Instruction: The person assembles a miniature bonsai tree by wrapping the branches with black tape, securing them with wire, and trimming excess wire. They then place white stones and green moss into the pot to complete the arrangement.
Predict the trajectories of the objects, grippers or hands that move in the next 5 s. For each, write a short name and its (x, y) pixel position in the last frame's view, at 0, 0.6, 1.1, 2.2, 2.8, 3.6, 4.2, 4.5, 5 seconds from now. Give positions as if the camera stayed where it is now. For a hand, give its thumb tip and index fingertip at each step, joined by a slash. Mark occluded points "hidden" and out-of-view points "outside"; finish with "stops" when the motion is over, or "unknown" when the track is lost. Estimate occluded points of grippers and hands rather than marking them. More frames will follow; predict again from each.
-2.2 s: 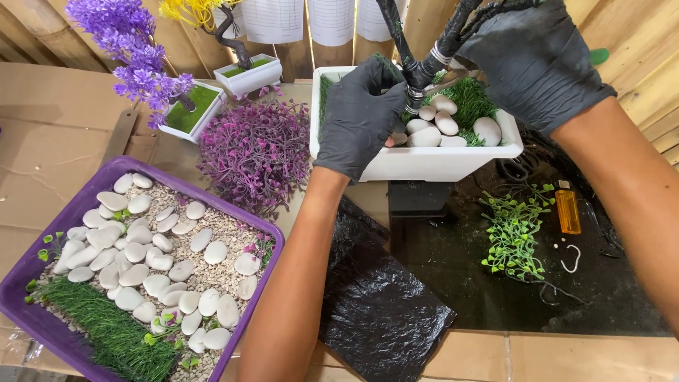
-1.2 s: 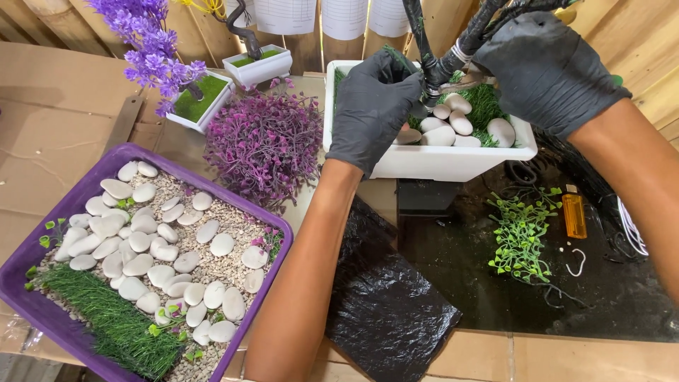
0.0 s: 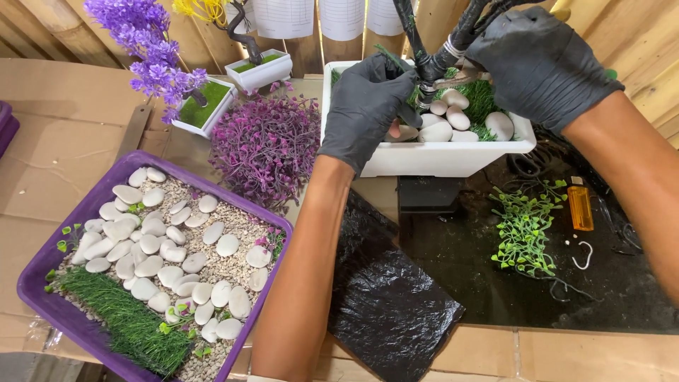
pliers with green and yellow handles: (473, 74) (499, 63) (504, 216) (420, 234) (453, 261) stops
short thin green wire: (390, 57) (392, 59) (396, 49) hidden (514, 187) (498, 181) (495, 189) (492, 192) (486, 203)
left hand: (416, 73)/(412, 84) (408, 77)/(405, 82) (413, 66)/(409, 72) (405, 108)/(400, 109) (515, 201)/(507, 178) (483, 188)/(478, 173) (475, 189)/(456, 177) (481, 194)/(463, 184) outside
right hand: (503, 63)/(479, 62) (523, 56)/(509, 45) (529, 221)/(516, 225) (404, 263)/(438, 236) (519, 177)/(524, 167) (524, 171)/(523, 162) (518, 175)/(515, 169) (519, 178)/(516, 173) (507, 183)/(510, 179)

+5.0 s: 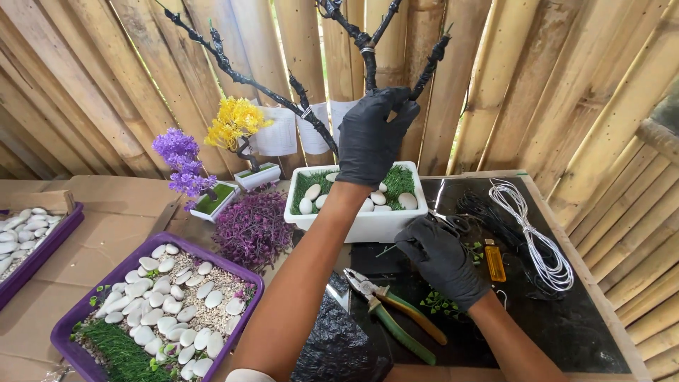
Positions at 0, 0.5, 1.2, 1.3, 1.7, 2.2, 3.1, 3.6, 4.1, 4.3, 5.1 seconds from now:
short thin green wire: (388, 249) hidden hidden hidden hidden (408, 244) (405, 248) (405, 243) (397, 242) (399, 241) (386, 146)
left hand: (415, 103)/(411, 91) (409, 110)/(403, 100) (392, 265)/(389, 248) (401, 270)/(389, 262) (398, 259)/(395, 247) (405, 251)/(400, 246) (397, 246)/(398, 248) (398, 254)/(395, 243) (396, 250)/(393, 246) (396, 256)/(398, 245) (363, 161)/(367, 159)
right hand: (399, 234)/(401, 232) (395, 250)/(402, 247) (465, 238)/(467, 233) (457, 242)/(463, 238) (456, 240)/(460, 236) (453, 235)/(456, 229) (413, 225)/(416, 227) (412, 224)/(417, 230) (392, 238)/(396, 235) (397, 240)/(401, 236) (473, 254)/(479, 267)

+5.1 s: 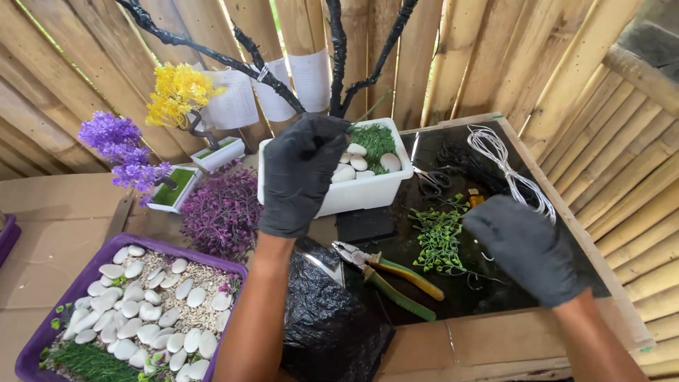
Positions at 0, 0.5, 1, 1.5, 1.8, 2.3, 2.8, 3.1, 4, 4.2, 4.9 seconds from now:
short thin green wire: (366, 114) (358, 114) (359, 92) (391, 59) (387, 59) (381, 69) (384, 65) (377, 76) (387, 47) (386, 49) (391, 41)
black-handled scissors: (429, 178) (424, 180) (443, 159) (440, 166) (439, 168) (438, 175) (434, 157) stops
left hand: (341, 134)/(345, 131) (343, 133)/(339, 129) (345, 101)/(344, 92) (375, 80)/(374, 71) (369, 77)/(369, 69) (363, 79)/(363, 72) (372, 86)/(371, 83) (381, 91)/(377, 84) (392, 50)/(384, 37) (389, 59)/(383, 43) (385, 53)/(388, 38)
right hand: (465, 219)/(470, 230) (429, 189)/(429, 167) (448, 173)/(449, 149) (442, 178)/(451, 157) (441, 179)/(447, 159) (440, 185)/(445, 165) (443, 129)/(443, 117) (384, 66)/(388, 59) (382, 62)/(390, 65) (380, 61)/(390, 66) (384, 77)/(391, 62)

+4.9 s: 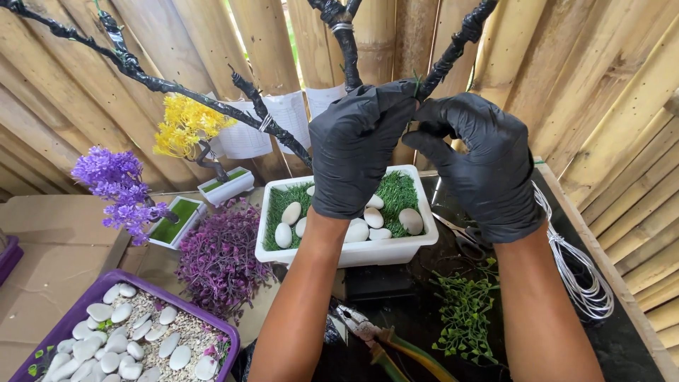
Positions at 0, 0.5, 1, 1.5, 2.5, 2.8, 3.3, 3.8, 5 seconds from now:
short thin green wire: (416, 91) (415, 86) (414, 90) (411, 96) (393, 87) (400, 91) (410, 90) (412, 95) (409, 99)
left hand: (408, 105)/(412, 89) (408, 104)/(410, 87) (410, 107)/(408, 87) (407, 107)/(406, 90) (388, 98)/(386, 95) (392, 103)/(391, 96) (408, 105)/(408, 86) (413, 107)/(412, 86) (411, 110)/(403, 96)
right hand: (406, 132)/(415, 114) (414, 130)/(425, 119) (420, 121)/(419, 125) (416, 121)/(416, 113) (411, 120)/(407, 105) (414, 118)/(414, 111) (402, 125)/(404, 119) (396, 124)/(403, 115) (394, 122)/(405, 113)

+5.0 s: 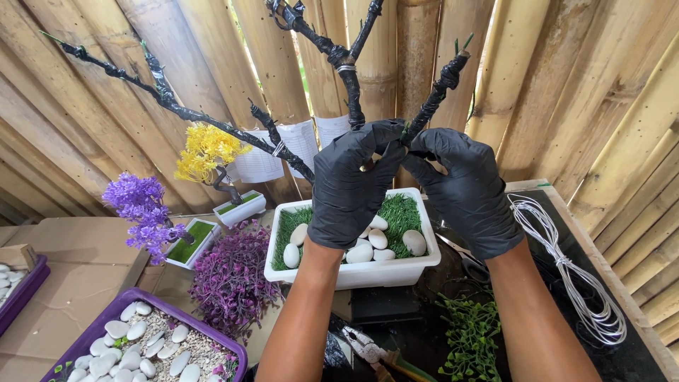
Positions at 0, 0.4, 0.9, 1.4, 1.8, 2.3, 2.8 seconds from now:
right hand: (392, 149)/(402, 140) (391, 148)/(400, 141) (396, 149)/(403, 143) (397, 152)/(404, 142) (449, 130)/(455, 103) (507, 252)/(503, 250) outside

